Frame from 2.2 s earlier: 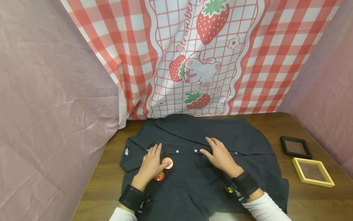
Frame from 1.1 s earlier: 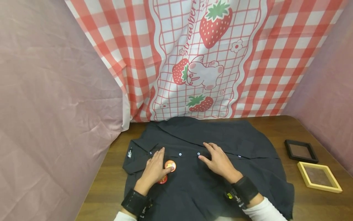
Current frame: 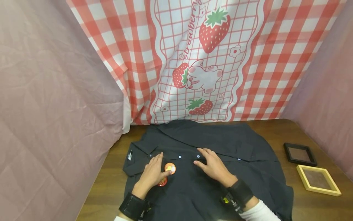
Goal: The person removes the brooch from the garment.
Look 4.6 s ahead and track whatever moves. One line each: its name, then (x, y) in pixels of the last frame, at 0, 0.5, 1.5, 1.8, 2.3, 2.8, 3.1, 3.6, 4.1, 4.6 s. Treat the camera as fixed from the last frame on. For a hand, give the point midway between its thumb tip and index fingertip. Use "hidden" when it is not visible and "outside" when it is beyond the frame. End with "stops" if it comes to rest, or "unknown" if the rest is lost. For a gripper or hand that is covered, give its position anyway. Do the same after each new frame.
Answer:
right hand: (199, 154) (198, 155) (195, 156) (193, 156) (191, 158) (189, 158) (188, 159) (185, 161) (183, 163) (182, 166)

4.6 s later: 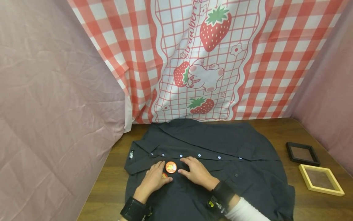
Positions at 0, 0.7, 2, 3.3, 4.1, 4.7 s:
right hand: (183, 164) (180, 169) (174, 170) (173, 169) (173, 170) (174, 171)

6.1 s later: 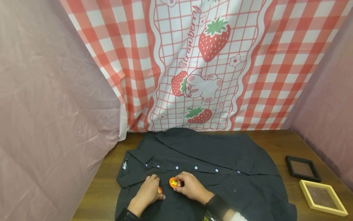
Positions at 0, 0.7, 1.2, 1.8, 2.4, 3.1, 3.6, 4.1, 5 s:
orange round brooch: (175, 182) (176, 180) (176, 179) (177, 179) (175, 178) (174, 177) stops
left hand: (166, 188) (165, 186) (167, 186) (169, 185) (173, 178) (176, 176) (176, 175) (174, 173) (173, 173)
right hand: (177, 184) (178, 182) (179, 180) (180, 180) (179, 179) stops

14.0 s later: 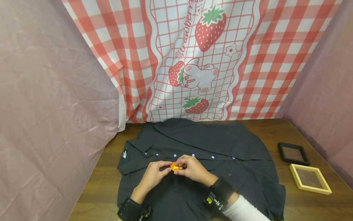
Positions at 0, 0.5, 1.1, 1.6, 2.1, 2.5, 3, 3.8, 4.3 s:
orange round brooch: (175, 166) (176, 167) (179, 163) (183, 162) (188, 160) (193, 160) (198, 158) (203, 159) (209, 158)
right hand: (178, 168) (178, 169) (180, 165) (184, 163) (189, 162) (194, 161) (198, 160) (204, 161) (209, 160)

